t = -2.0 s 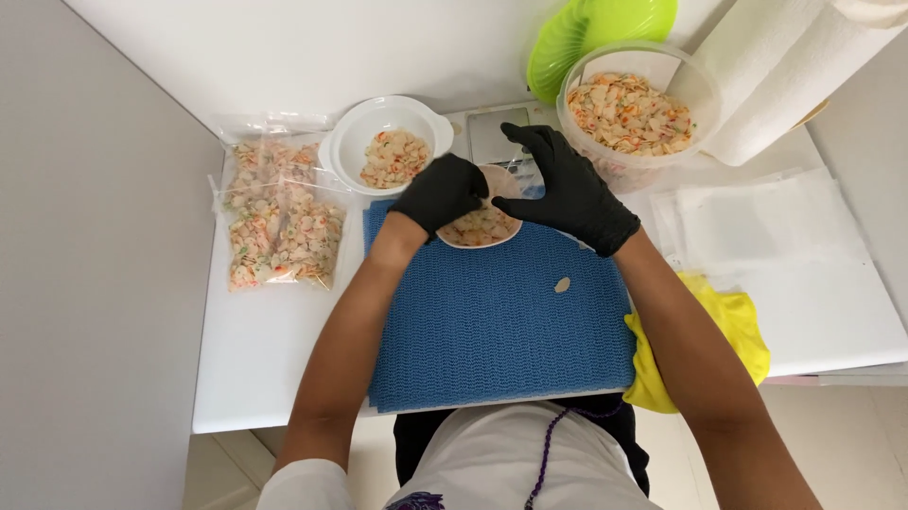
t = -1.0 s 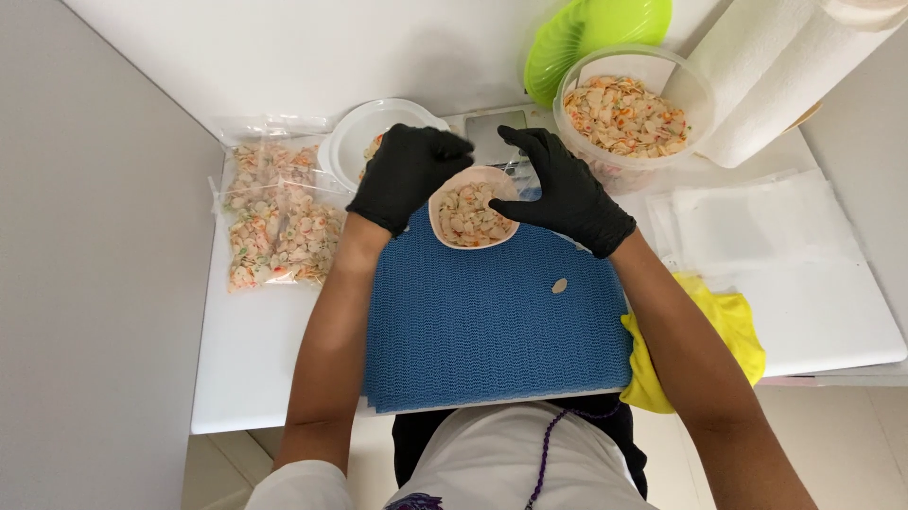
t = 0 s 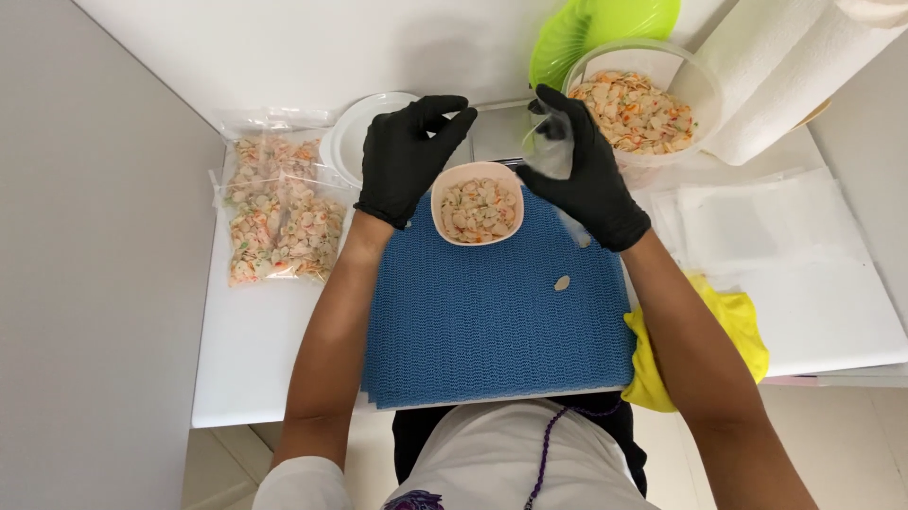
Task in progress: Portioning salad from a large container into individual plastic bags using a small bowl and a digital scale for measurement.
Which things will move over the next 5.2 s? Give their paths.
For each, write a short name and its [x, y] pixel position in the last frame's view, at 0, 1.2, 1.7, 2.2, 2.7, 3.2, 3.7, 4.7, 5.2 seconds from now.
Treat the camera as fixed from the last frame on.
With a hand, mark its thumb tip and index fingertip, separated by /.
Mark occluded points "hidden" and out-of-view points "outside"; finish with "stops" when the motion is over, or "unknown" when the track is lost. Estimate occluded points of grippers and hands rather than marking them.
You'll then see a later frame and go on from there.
clear plastic bag: [552, 159] [531, 171] [529, 173] [531, 175] [532, 171] stops
left hand: [469, 117]/[464, 107] [470, 206]/[468, 199] [507, 159]/[504, 144] [489, 219]/[487, 202] [492, 174]/[478, 176] [484, 158]/[475, 151] [500, 136]/[493, 129] [477, 170]/[475, 164] [483, 184]/[481, 154]
right hand: [515, 170]/[540, 92] [499, 190]/[511, 118] [495, 192]/[508, 121] [495, 193]/[508, 121] [496, 194]/[510, 122] [497, 195]/[507, 122] [499, 190]/[513, 116] stops

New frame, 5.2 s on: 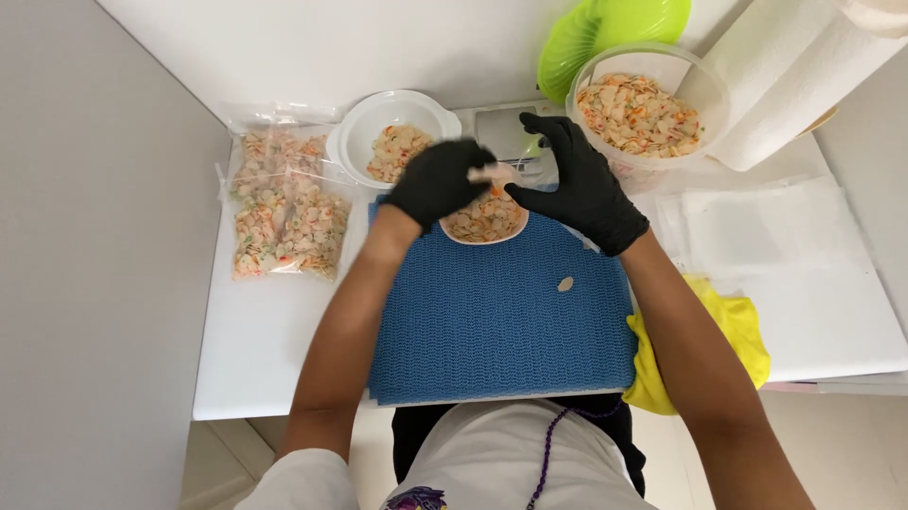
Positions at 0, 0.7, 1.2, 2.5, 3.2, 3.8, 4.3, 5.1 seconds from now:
left hand: [489, 183]/[488, 153] [485, 185]/[476, 178] [502, 156]/[498, 143] [494, 147]/[504, 131] [485, 183]/[485, 179] [475, 171]/[476, 154] [483, 194]/[482, 184] [497, 151]/[500, 127]

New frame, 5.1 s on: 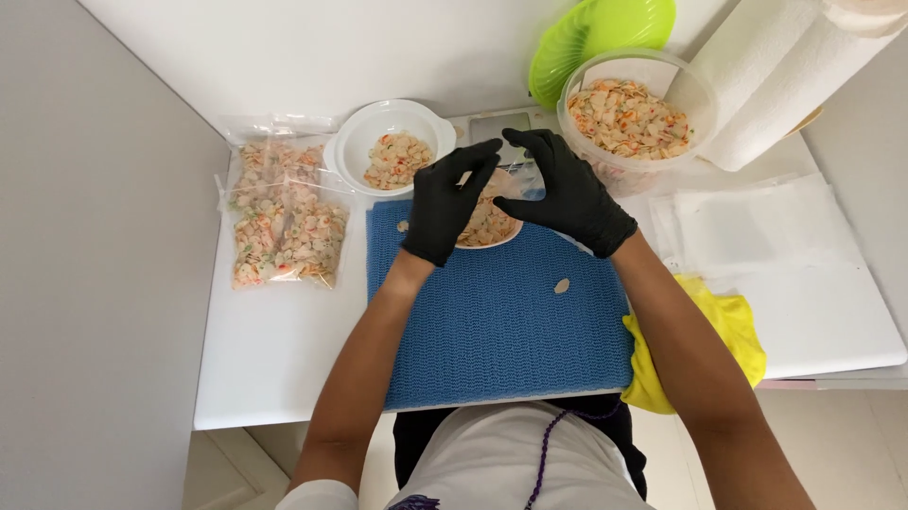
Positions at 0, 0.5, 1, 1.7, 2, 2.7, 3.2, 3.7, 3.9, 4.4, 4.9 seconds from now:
left hand: [492, 158]/[494, 135] [501, 218]/[499, 203] [481, 189]/[480, 179] [488, 214]/[480, 194] [485, 207]/[482, 198] [495, 166]/[500, 152] [484, 206]/[484, 196] [481, 178]/[478, 171] [504, 155]/[507, 144] [478, 219]/[469, 201] [503, 225]/[494, 186]

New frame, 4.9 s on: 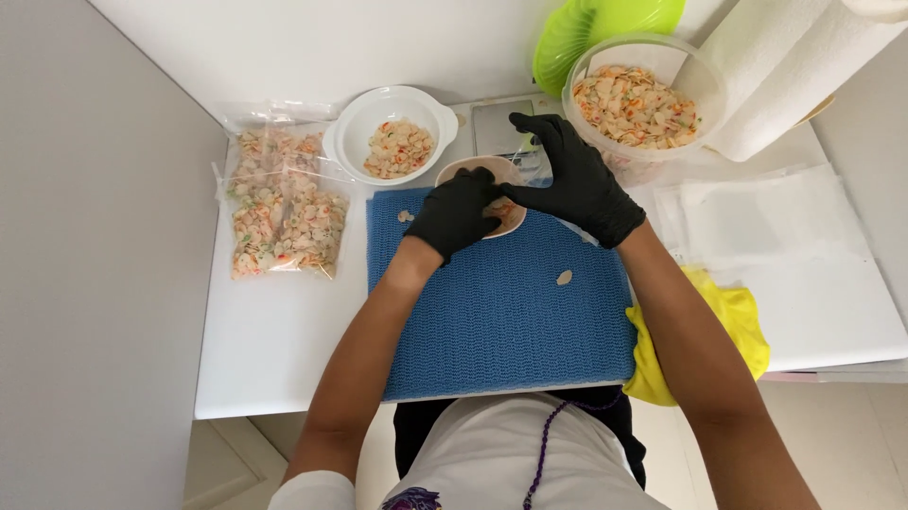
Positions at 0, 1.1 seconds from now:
clear plastic bag: [535, 166] [567, 148]
left hand: [505, 216]/[496, 176] [565, 240]/[514, 114]
right hand: [501, 184]/[510, 114] [550, 161]/[587, 67]

